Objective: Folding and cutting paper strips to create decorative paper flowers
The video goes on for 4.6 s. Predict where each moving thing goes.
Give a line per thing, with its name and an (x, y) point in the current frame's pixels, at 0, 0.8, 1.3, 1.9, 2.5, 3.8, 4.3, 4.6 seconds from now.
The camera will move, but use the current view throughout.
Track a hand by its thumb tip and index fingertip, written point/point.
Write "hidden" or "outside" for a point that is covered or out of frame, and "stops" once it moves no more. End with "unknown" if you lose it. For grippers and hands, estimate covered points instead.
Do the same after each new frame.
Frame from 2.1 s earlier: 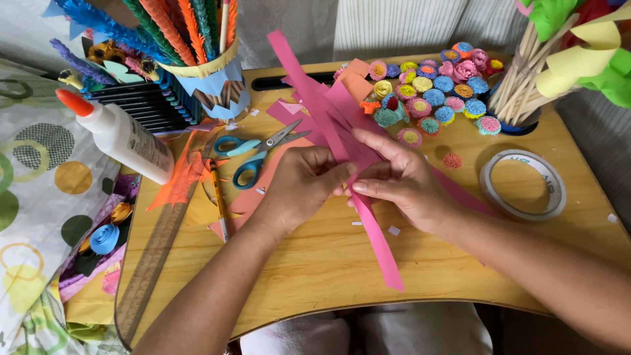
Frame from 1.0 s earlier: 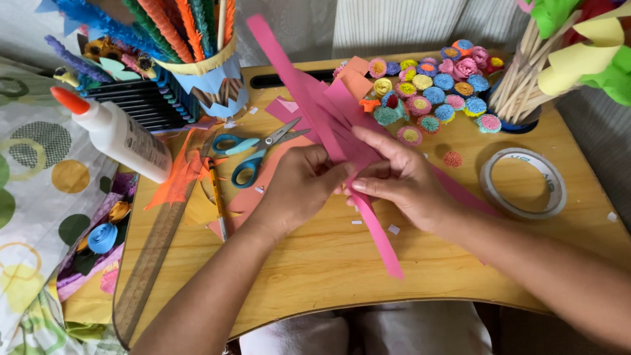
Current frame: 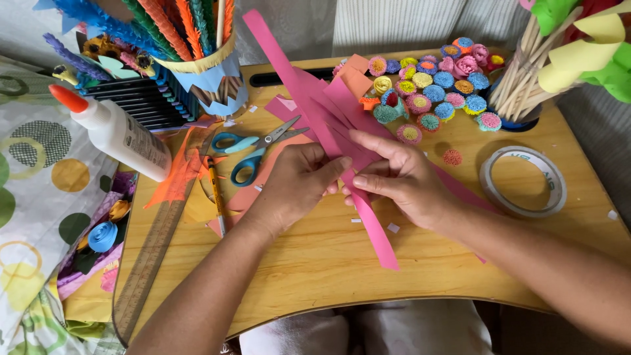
folded pink paper strip: (327, 143) (328, 142) (326, 140) (320, 133) (317, 129) (312, 121) stops
left hand: (353, 159)/(345, 177) (359, 166)/(348, 181) (356, 164)/(349, 181) (350, 165)/(343, 179) (355, 168)/(349, 180) (355, 163)/(345, 178) (352, 163)/(343, 177) (361, 170)/(349, 181)

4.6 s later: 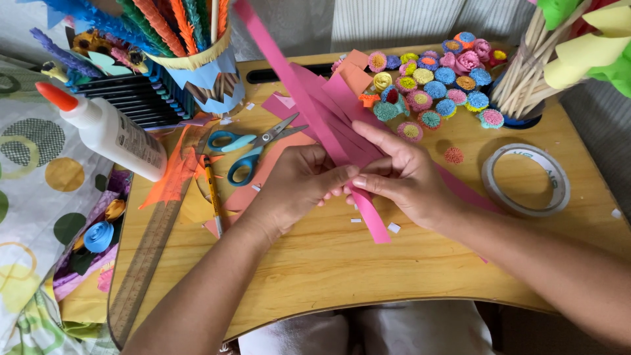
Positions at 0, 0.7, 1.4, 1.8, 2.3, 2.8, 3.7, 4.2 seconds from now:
left hand: (361, 168)/(349, 179) (355, 161)/(346, 176) (346, 159)/(338, 173) (347, 158)/(338, 173) (350, 164)/(342, 177) (344, 161)/(338, 175) (328, 146)/(328, 157) (317, 133)/(316, 144)
right hand: (349, 185)/(350, 124) (351, 187)/(351, 125) (352, 190)/(352, 123) (353, 192)/(355, 125) (354, 186)/(356, 124) (355, 188)/(355, 125) (352, 193)/(350, 128) (345, 209)/(347, 131)

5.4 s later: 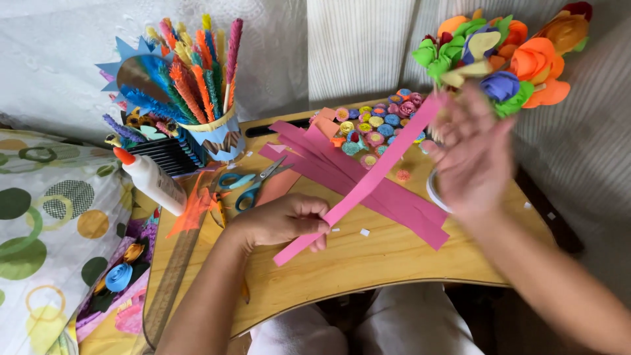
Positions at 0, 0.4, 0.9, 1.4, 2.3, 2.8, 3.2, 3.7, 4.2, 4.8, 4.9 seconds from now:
folded pink paper strip: (369, 181) (391, 188) (459, 199) (459, 185) (455, 191) (449, 198) (465, 201) (466, 184) (459, 183) (458, 192) (459, 195)
blue-handled scissors: (257, 181) (257, 181) (257, 181) (257, 181) (268, 143) (311, 157) (333, 170) (355, 183) (351, 187) (346, 179) (348, 184)
left hand: (329, 228)/(321, 234) (331, 228)/(334, 230) (326, 212)/(325, 211) (296, 189)/(300, 188) (262, 180)/(250, 149) (337, 186)/(322, 166) (346, 204)/(334, 178) (363, 223)/(347, 199) (369, 225)/(338, 195) (354, 224)/(334, 210) (349, 230)/(330, 214)
right hand: (510, 118)/(464, 86) (361, 191)/(332, 190) (351, 189)/(339, 186) (349, 194)/(342, 186) (363, 179)/(358, 164) (355, 188)/(351, 174) (358, 182)/(355, 176) (379, 166)/(377, 155) (377, 175)/(379, 161) (366, 176)/(373, 166) (365, 176)/(370, 166)

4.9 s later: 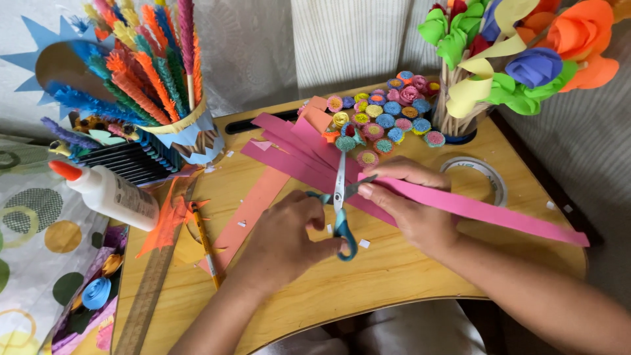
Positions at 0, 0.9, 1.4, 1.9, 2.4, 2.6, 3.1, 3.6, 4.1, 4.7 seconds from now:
folded pink paper strip: (475, 209) (478, 188) (475, 188) (473, 187) stops
left hand: (344, 248)/(322, 229) (361, 239)/(347, 212) (359, 238)/(349, 208) (356, 242)/(350, 215) (351, 243)/(353, 212) (351, 244)/(351, 218) (342, 247)/(353, 213) (341, 248)/(350, 218) (349, 247)/(345, 221) (355, 245)/(346, 227)
right hand: (361, 186)/(366, 175) (381, 175)/(387, 159) (376, 179)/(382, 166) stops

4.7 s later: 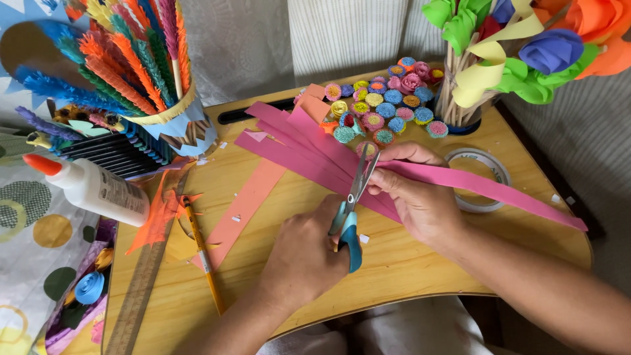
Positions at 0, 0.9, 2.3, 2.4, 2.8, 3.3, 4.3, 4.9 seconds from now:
left hand: (355, 240)/(345, 221) (347, 241)/(345, 222) (344, 240)/(345, 225) (344, 241)/(347, 224) (351, 241)/(343, 229) (343, 242)/(343, 227) (346, 242)/(344, 229) (338, 246)/(341, 229)

